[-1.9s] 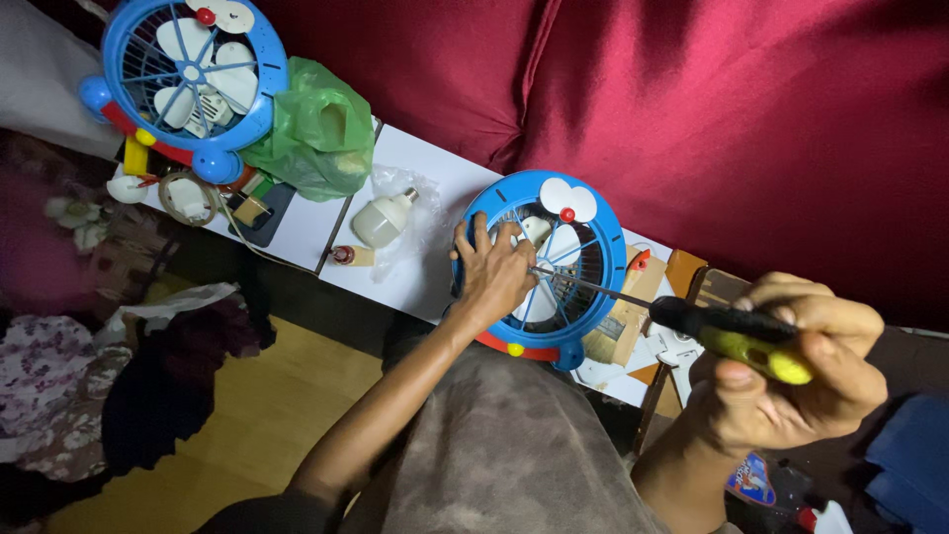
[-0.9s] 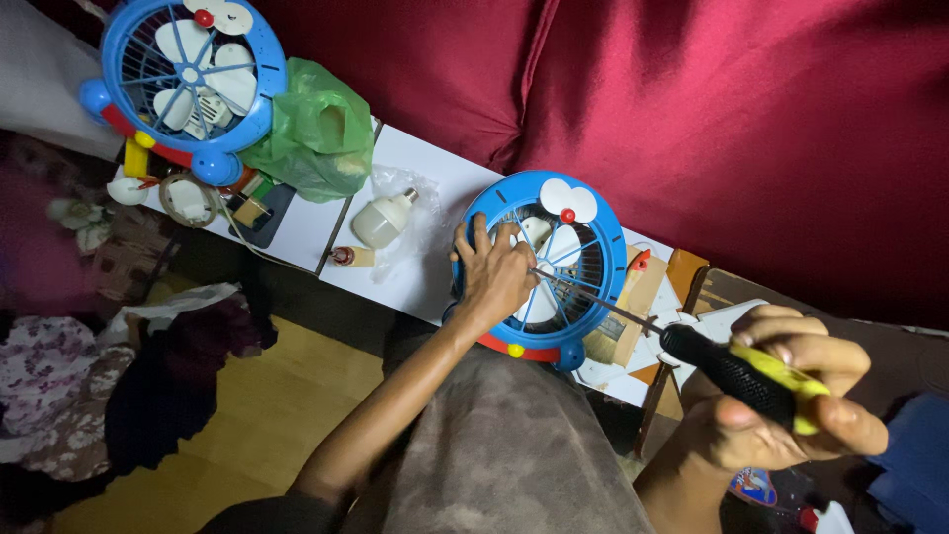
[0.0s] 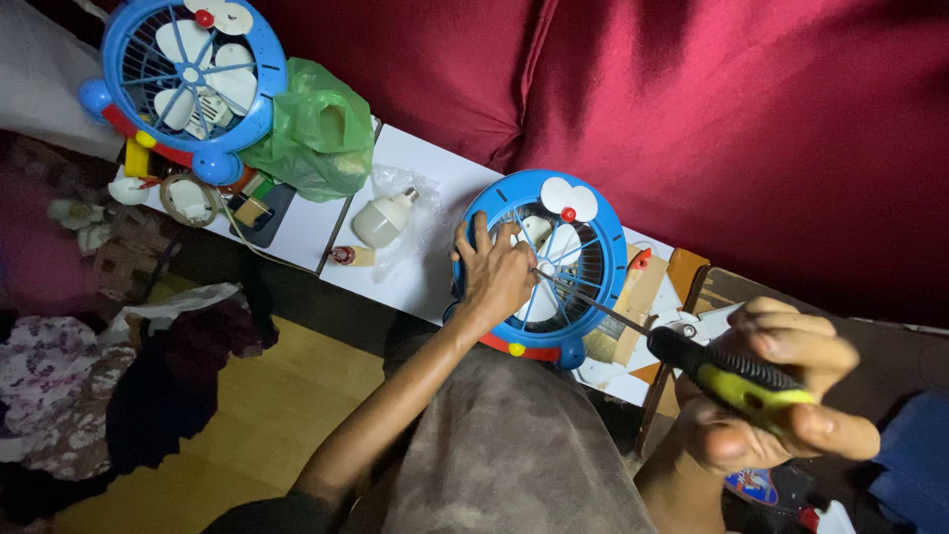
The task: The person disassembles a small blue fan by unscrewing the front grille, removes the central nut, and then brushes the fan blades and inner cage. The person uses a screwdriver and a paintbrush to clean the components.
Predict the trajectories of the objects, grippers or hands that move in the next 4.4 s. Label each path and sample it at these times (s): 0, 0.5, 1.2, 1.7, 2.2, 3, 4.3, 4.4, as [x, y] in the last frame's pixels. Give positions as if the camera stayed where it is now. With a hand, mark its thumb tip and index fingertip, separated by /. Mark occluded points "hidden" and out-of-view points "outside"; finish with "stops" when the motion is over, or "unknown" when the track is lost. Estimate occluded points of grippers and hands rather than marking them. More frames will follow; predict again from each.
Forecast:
black and yellow screwdriver: [688, 356] [706, 343] [794, 345] [822, 317] [554, 266] [550, 267] [610, 270] [614, 272]
left hand: [531, 276]/[528, 262] [530, 274]/[529, 262] [528, 262]/[523, 249] [521, 235]/[518, 217] [516, 229]/[511, 217] [513, 225]/[510, 213] [529, 230]/[529, 215] [537, 233]/[536, 222]
right hand: [710, 437]/[796, 404] [713, 387]/[834, 388] [851, 377]/outside [850, 331]/[891, 272] [540, 280]/[555, 247] [537, 277]/[549, 258] [572, 260]/[584, 243] [574, 262]/[587, 244]

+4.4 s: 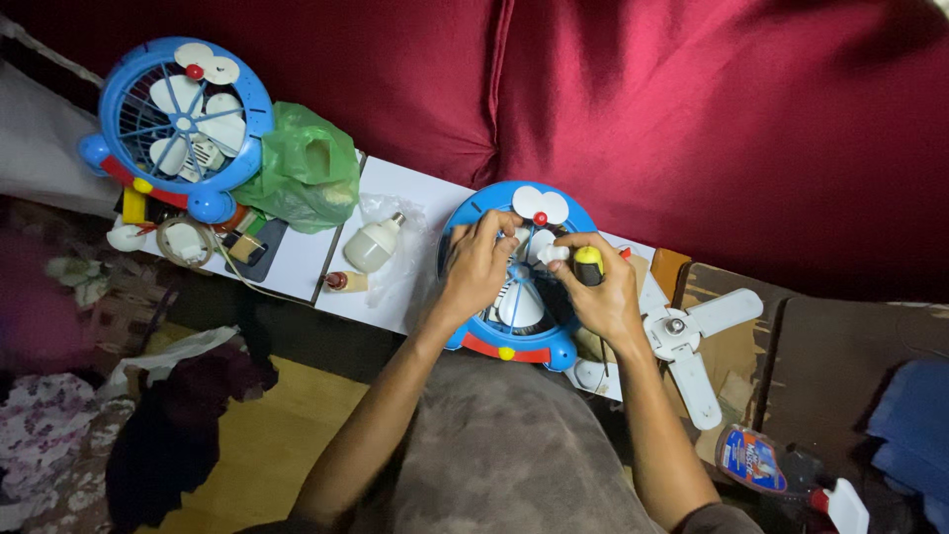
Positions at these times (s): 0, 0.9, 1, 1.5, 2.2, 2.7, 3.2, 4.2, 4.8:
black and yellow screwdriver: [589, 270] [582, 307] [576, 310] [539, 305] [529, 301] [536, 297] [520, 301] [374, 280] [356, 287]
small white plastic nut: [552, 254] [544, 286] [542, 289] [507, 286] [501, 283] [503, 280] [489, 284] [300, 255] [310, 254]
left hand: [513, 239]/[511, 229] [512, 287]/[509, 279] [511, 292]/[508, 285] [487, 284]/[482, 275] [482, 286]/[482, 278] [488, 291]/[478, 273] [478, 287]/[476, 277] [305, 256]/[301, 253] [316, 258]/[314, 252]
right hand: [550, 263]/[561, 246] [538, 295]/[552, 276] [535, 297]/[550, 278] [514, 301]/[517, 272] [513, 304]/[510, 272] [517, 302]/[512, 269] [501, 305]/[494, 272] [352, 289]/[367, 261] [337, 292]/[353, 267]

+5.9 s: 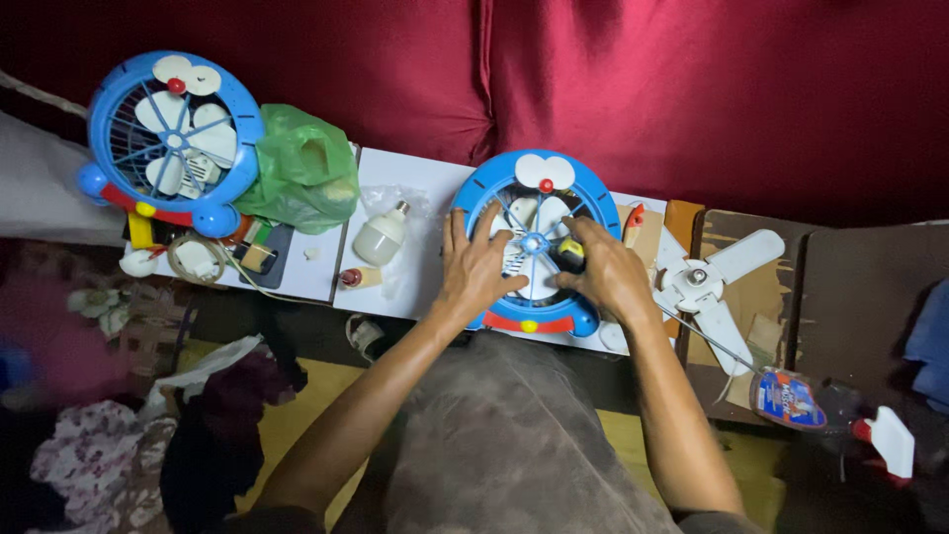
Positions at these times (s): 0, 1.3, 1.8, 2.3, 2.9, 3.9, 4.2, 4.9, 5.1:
black and yellow screwdriver: [571, 257] [604, 255] [626, 275] [603, 302] [625, 310] [749, 358] [740, 357] [721, 346] [728, 342]
blue cartoon-face front fan grille: [534, 243] [565, 226] [527, 198] [531, 221] [555, 223] [676, 261] [676, 271] [668, 272] [669, 275]
left hand: [520, 282]/[507, 233] [490, 224]/[493, 211] [450, 222]/[464, 215] [460, 241]/[425, 202] [484, 233]/[454, 187] [635, 338]/[608, 270] [642, 339]/[625, 278] [638, 337]/[634, 299] [647, 336]/[634, 302]
right hand: [556, 282]/[571, 219] [584, 278]/[599, 208] [585, 276]/[626, 244] [573, 294]/[581, 282] [596, 301]/[608, 284] [725, 344]/[734, 329] [721, 349]/[725, 341] [704, 339]/[708, 337] [710, 333]/[722, 328]

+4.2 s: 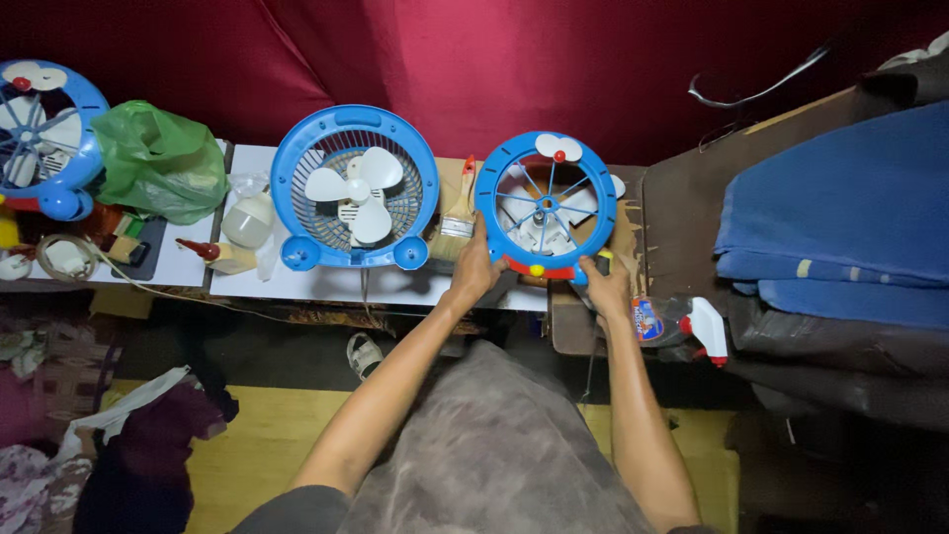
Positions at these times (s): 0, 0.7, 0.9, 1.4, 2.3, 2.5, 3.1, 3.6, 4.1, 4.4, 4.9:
black and yellow screwdriver: [602, 264] [595, 263] [595, 255] [553, 203] [373, 190] [359, 209] [373, 171] [363, 135] [346, 140] [301, 130] [265, 108]
blue fan body with white blades: [357, 188] [357, 188] [357, 188] [364, 191] [387, 186] [388, 188] [391, 189] [386, 191] [391, 192] [390, 190] [382, 188]
left hand: [507, 263]/[475, 206] [502, 261]/[491, 226] [505, 256]/[488, 228] [388, 204]/[380, 195] [334, 206]/[319, 175] [337, 208]/[324, 181] [333, 189]/[332, 173] [326, 181]/[326, 168] [334, 182]/[331, 168] [331, 179]/[332, 168] [321, 175]/[320, 167]
right hand: [582, 259]/[589, 253] [577, 258]/[585, 258] [575, 249]/[590, 244] [525, 198]/[528, 194] [392, 164]/[406, 182] [380, 190]/[388, 206] [392, 159]/[405, 173] [369, 122]/[388, 147] [344, 123]/[371, 149] [316, 123]/[326, 142] [266, 116]/[321, 115]

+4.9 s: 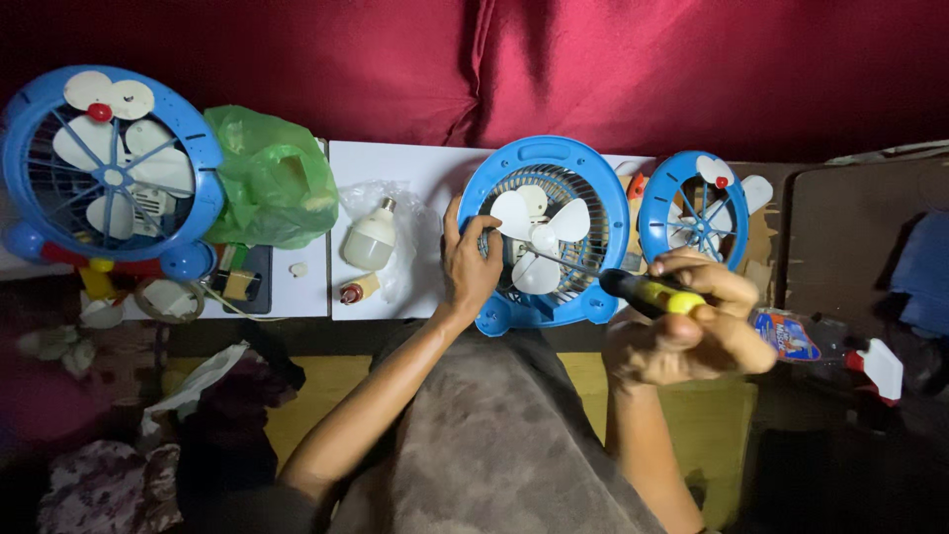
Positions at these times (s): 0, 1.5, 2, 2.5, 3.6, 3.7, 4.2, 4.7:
black and yellow screwdriver: [623, 285] [654, 283] [648, 283] [645, 279] [778, 297] [863, 312] [653, 284] [625, 304]
blue fan body with white blades: [544, 234] [539, 229] [539, 230] [539, 229] [541, 229] [541, 231] [532, 235] [504, 234]
left hand: [495, 232]/[494, 223] [496, 233]/[490, 218] [497, 231]/[490, 217] [497, 235]/[489, 218] [499, 234]/[491, 216] [501, 236]/[493, 214] [496, 233]/[460, 193] [464, 236]/[433, 201]
right hand: [683, 335]/[712, 310] [700, 342]/[693, 306] [648, 319]/[682, 277] [665, 330]/[665, 286] [758, 286]/[877, 322] [877, 311]/outside [678, 308]/[669, 315] [642, 318]/[623, 313]

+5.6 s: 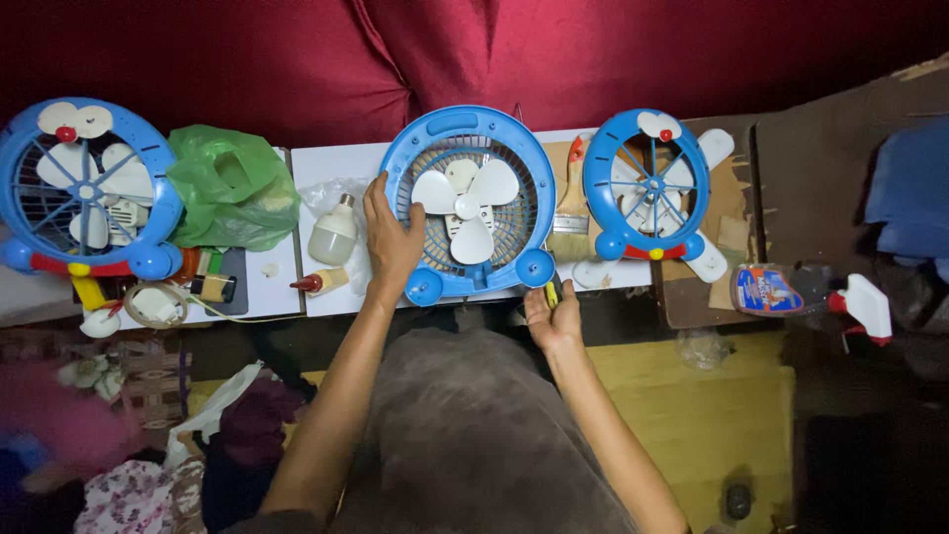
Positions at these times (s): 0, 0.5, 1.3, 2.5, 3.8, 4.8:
wooden paintbrush with red tip: [572, 208] [572, 208] [574, 194] [576, 218] [539, 226] [542, 217]
left hand: [417, 205]/[381, 172] [415, 206]/[381, 171] [424, 209]/[386, 180] [502, 253]/[446, 197] [488, 257]/[435, 200] [504, 247]/[436, 210]
right hand: [570, 280]/[546, 281] [559, 274]/[558, 278] [559, 214]/[588, 207] [569, 222]/[564, 205] [535, 238]/[531, 224] [546, 210]/[534, 193]

